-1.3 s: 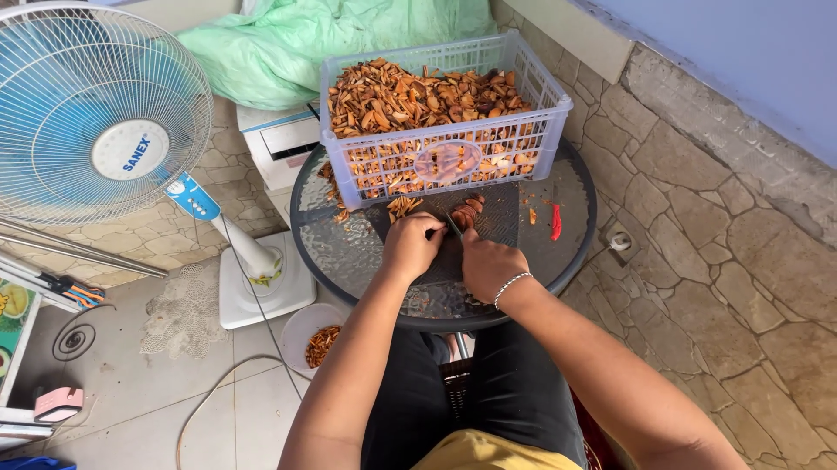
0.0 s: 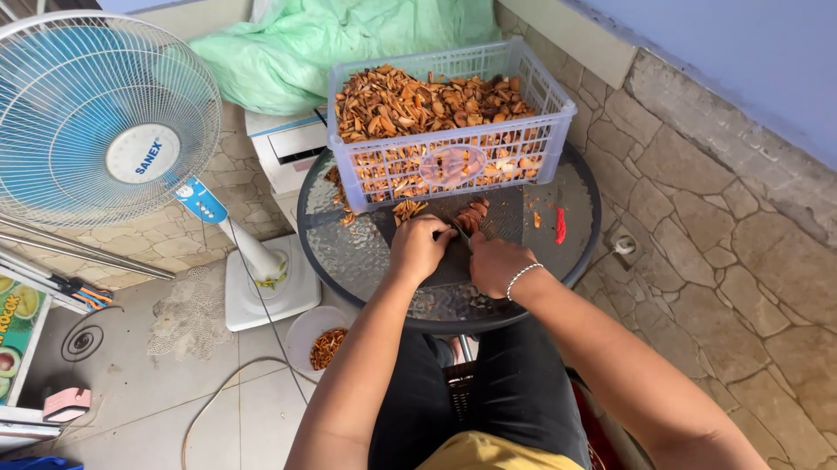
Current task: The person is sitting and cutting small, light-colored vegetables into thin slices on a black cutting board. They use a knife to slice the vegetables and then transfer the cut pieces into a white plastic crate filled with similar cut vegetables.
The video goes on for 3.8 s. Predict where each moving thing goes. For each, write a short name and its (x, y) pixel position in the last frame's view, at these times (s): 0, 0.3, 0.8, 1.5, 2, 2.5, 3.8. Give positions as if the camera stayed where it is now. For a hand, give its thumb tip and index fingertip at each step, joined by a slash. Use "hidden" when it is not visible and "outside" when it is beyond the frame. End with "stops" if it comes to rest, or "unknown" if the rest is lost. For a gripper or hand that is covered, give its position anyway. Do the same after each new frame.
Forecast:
small knife with teal handle: (463, 234) (473, 248) (475, 244) (466, 233) stops
left hand: (451, 231)/(452, 229) (451, 232)/(451, 227) (447, 229)/(453, 226) (440, 226)/(440, 216) (447, 227)/(449, 220) (444, 228)/(447, 225) (445, 232)/(449, 229)
right hand: (483, 267)/(483, 238) (490, 275)/(496, 254) (486, 267)/(496, 258) (478, 256)/(487, 249) (476, 255)/(485, 247) (474, 258)/(484, 245) (471, 266)/(481, 241)

